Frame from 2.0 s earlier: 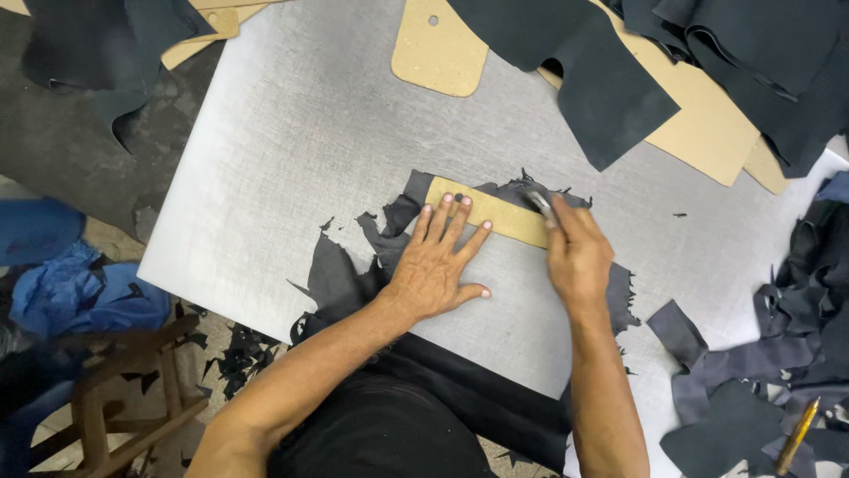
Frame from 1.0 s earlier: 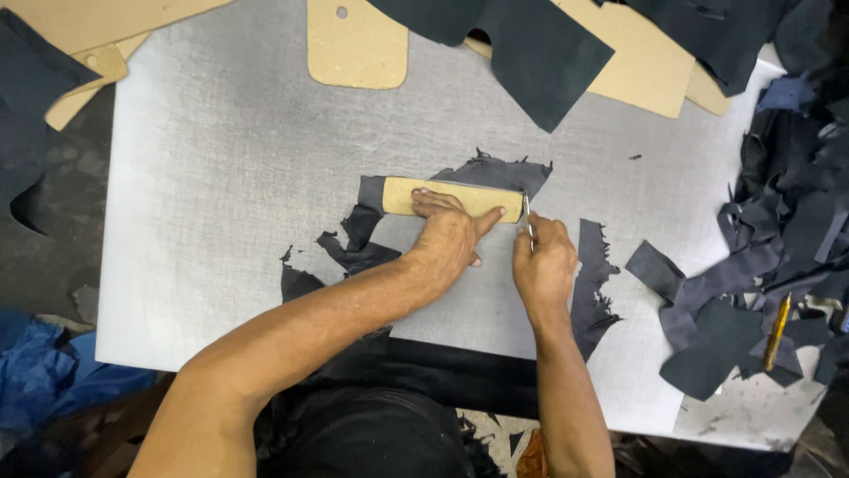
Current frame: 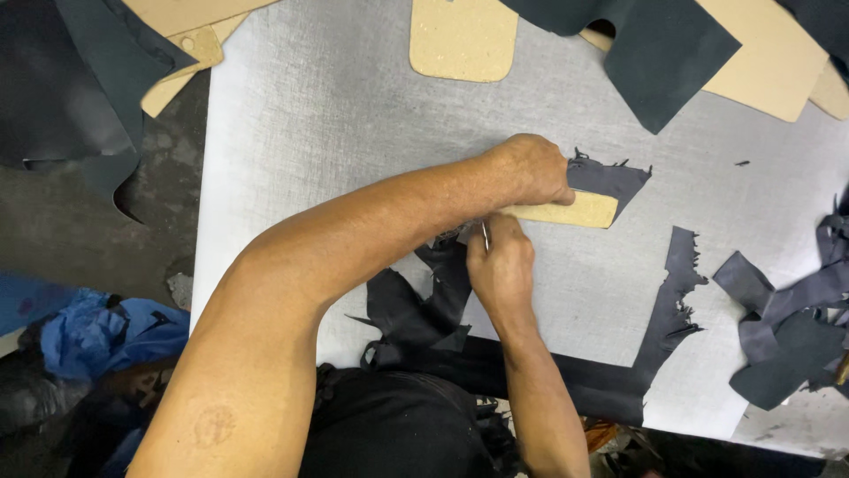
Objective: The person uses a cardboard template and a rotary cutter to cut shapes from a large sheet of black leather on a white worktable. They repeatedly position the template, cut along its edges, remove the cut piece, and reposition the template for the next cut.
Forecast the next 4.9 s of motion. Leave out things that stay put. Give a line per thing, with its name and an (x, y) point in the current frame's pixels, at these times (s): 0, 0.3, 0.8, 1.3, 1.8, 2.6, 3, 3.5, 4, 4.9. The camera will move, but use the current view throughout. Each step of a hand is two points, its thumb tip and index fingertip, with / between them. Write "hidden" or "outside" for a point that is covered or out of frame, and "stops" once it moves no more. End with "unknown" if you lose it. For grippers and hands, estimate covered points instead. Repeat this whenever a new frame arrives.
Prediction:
silver cutting knife: (486, 235) (499, 249) (559, 234) (735, 311) (764, 272) (478, 263) (503, 285) (624, 249) (607, 286) (606, 216)
narrow rectangular cardboard template: (544, 207) (544, 207) (544, 207) (544, 207) (544, 207) (544, 207) (544, 207) (544, 207) (454, 88) (517, 245)
rectangular black leather strip: hidden hidden (517, 219) (682, 331) (725, 322) (805, 305) stops
pointed frayed leather scrap: (604, 179) (604, 179) (604, 179) (604, 179) (579, 144) (332, 182) (319, 174) stops
ragged triangular leather offcut: (418, 308) (418, 308) (418, 308) (418, 308) (536, 302) (461, 276) (446, 279) (532, 299) (549, 291) (549, 291)
left hand: (541, 197)/(546, 203) (534, 190)/(572, 185) (453, 200)/(453, 176) (502, 202)/(493, 188) (536, 142)/(520, 129) (294, 147)/(285, 97) (416, 192)/(404, 181) (449, 241)/(444, 226) (398, 133)/(398, 102) (505, 314)/(490, 238)
right hand: (481, 236)/(484, 223) (515, 268)/(516, 248) (553, 246)/(565, 261) (715, 316)/(737, 320) (753, 279)/(764, 274) (469, 280)/(491, 264) (493, 291)/(499, 283) (609, 266)/(629, 242) (609, 276)/(613, 276) (592, 220)/(601, 229)

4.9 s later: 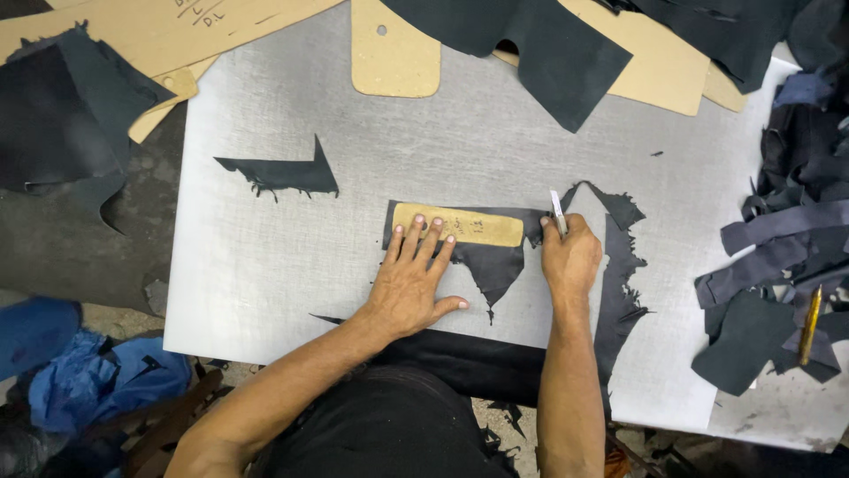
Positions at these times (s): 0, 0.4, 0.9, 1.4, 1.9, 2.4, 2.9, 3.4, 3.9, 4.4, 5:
silver cutting knife: (558, 214) (579, 220) (458, 212) (536, 245) (527, 305) (417, 244) (415, 279) (464, 274) (512, 270) (548, 215) (602, 193)
narrow rectangular cardboard template: (458, 226) (458, 224) (458, 224) (458, 224) (458, 224) (458, 224) (458, 224) (458, 224) (415, 124) (363, 100) (363, 100)
rectangular black leather strip: hidden hidden hidden hidden hidden hidden hidden hidden (456, 226) (521, 208) hidden
pointed frayed leather scrap: (285, 174) (285, 174) (285, 174) (285, 174) (285, 174) (285, 174) (285, 174) (285, 174) (285, 174) (285, 174) (267, 167)
ragged triangular leather offcut: (488, 263) (488, 263) (488, 263) (488, 263) (488, 263) (488, 263) (488, 263) (488, 263) (488, 263) (498, 270) (359, 190)
thin stringy leather scrap: hidden hidden hidden (574, 219) (574, 219) (574, 219) (574, 219) (574, 219) (574, 219) (561, 217) (549, 215)
left hand: (468, 307)/(449, 237) (470, 309)/(454, 241) (474, 311)/(462, 243) (489, 281)/(507, 228) (453, 263)/(501, 240) (462, 225)/(492, 233) (450, 233)/(491, 237) (437, 232)/(486, 234) (375, 172)/(401, 152) (432, 261)/(409, 235) (305, 179)/(297, 174)
right hand: (546, 218)/(557, 227) (572, 233)/(583, 208) (488, 236)/(475, 212) (535, 259)/(541, 247) (525, 303)/(531, 291) (410, 246)/(417, 238) (431, 300)/(427, 281) (456, 267)/(437, 245) (509, 276)/(524, 250) (539, 219)/(546, 223) (599, 202)/(606, 199)

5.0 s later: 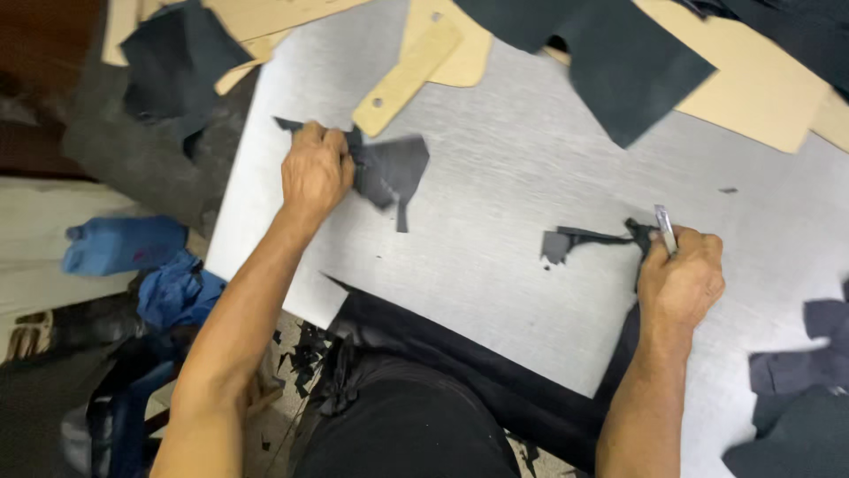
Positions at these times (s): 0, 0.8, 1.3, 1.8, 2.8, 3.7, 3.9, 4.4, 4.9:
silver cutting knife: (666, 230) (524, 378) (544, 437) (651, 386) (772, 205) (756, 335) stops
large black leather sheet: (471, 376) (471, 376) (471, 376) (471, 376) (461, 269) (461, 278) (450, 287) (445, 285) (441, 290)
pointed frayed leather scrap: (312, 133) (411, 249) (464, 158) hidden hidden hidden hidden hidden hidden
ragged triangular leather offcut: (389, 170) (468, 163) (485, 169) hidden hidden hidden hidden hidden hidden
left hand: (349, 152)/(342, 146) (395, 245)/(401, 233) (463, 166)/(457, 141) (243, 331)/(233, 320) (391, 117)/(376, 116) (313, 273)/(304, 271) (297, 289)/(287, 285) (422, 283)/(437, 224) (432, 235)/(430, 174)
right hand: (659, 238)/(668, 236) (549, 384)/(542, 376) (550, 437)/(556, 426) (637, 379)/(676, 366) (750, 222)/(788, 207) (653, 424)/(653, 444) (627, 453)/(642, 459) (498, 285)/(542, 242) (554, 250)/(609, 216)

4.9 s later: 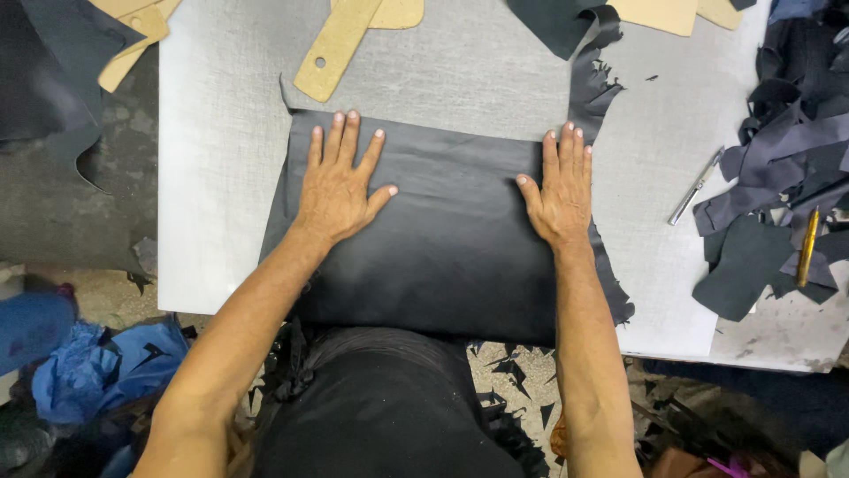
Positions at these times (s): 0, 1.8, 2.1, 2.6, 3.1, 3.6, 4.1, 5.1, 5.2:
large curved cardboard template: (646, 13) (766, 84) (438, 242) (429, 225) (436, 120) (435, 110) (425, 179) (431, 172) (432, 174)
left hand: (399, 193)/(379, 131) (458, 280)/(450, 277) (330, 211)/(321, 181) (372, 229)/(365, 187) (384, 161)/(364, 90) (371, 168)/(364, 78) (356, 227)/(348, 164) (322, 225)/(310, 182) (320, 225)/(309, 182)
right hand: (514, 173)/(552, 129) (777, 259)/(843, 236) (418, 300)/(413, 283) (514, 284)/(538, 259) (530, 160)/(544, 128) (515, 218)/(533, 196) (503, 247)/(518, 223) (512, 234)/(524, 215) (511, 236)/(523, 218)

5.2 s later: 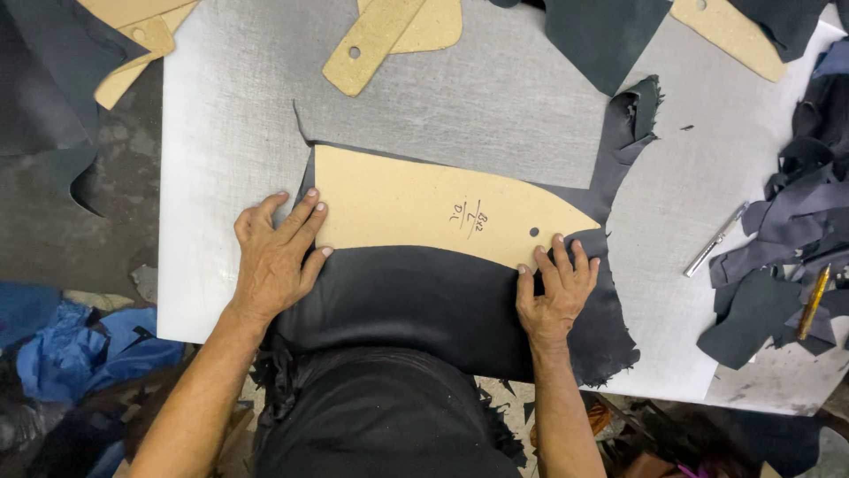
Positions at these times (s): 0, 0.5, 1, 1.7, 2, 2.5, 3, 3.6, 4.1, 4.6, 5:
silver cutting knife: (715, 239) (715, 239) (715, 239) (715, 239) (715, 239) (723, 213) (722, 215) (349, 140) (330, 141) (339, 125) (404, 157)
left hand: (330, 250)/(320, 205) (333, 251)/(320, 206) (329, 248)/(321, 206) (328, 249)/(319, 207) (320, 244)/(298, 194) (319, 249)/(304, 224) (425, 218)/(384, 163) (448, 218)/(418, 181) (457, 229)/(432, 197) (445, 229)/(413, 175) (440, 235)/(400, 173)
right hand: (523, 269)/(537, 251) (528, 269)/(539, 256) (528, 271)/(540, 252) (526, 271)/(537, 256) (545, 267)/(558, 251) (706, 220)/(729, 208) (690, 226)/(714, 203) (356, 199)/(335, 197) (364, 209)/(337, 208) (385, 122)/(359, 109) (447, 181)/(424, 155)

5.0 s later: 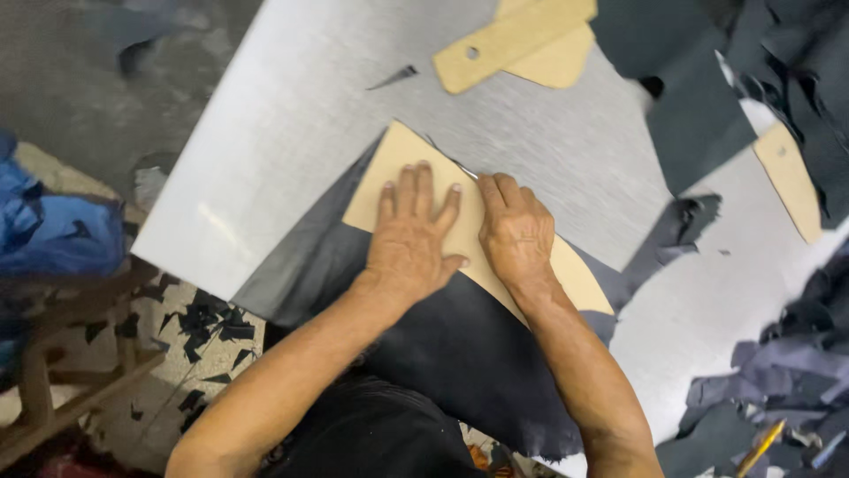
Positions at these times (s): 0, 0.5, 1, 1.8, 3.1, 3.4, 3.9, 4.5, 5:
silver cutting knife: (471, 174) (602, 304) (665, 242) (361, 233) (535, 358) (578, 359) (547, 336) (506, 362) (673, 344)
large curved cardboard template: (478, 232) (478, 232) (478, 232) (478, 232) (478, 232) (478, 232) (478, 232) (478, 232) (398, 125)
long frayed leather offcut: hidden (659, 240) (660, 238) (712, 284) stops
left hand: (466, 261)/(453, 186) (450, 259)/(434, 183) (457, 258)/(442, 180) (409, 183)/(461, 191) (382, 187)/(432, 193) (521, 292)/(551, 293) (527, 302)/(587, 315) (525, 280)/(589, 303) (400, 173)/(429, 115)
right hand: (495, 213)/(486, 179) (610, 329)/(610, 310) (645, 248)/(657, 261) (387, 261)/(379, 238) (542, 382)/(543, 359) (566, 362)/(582, 355) (562, 326)/(567, 323) (499, 366)/(510, 356) (662, 303)/(682, 296)

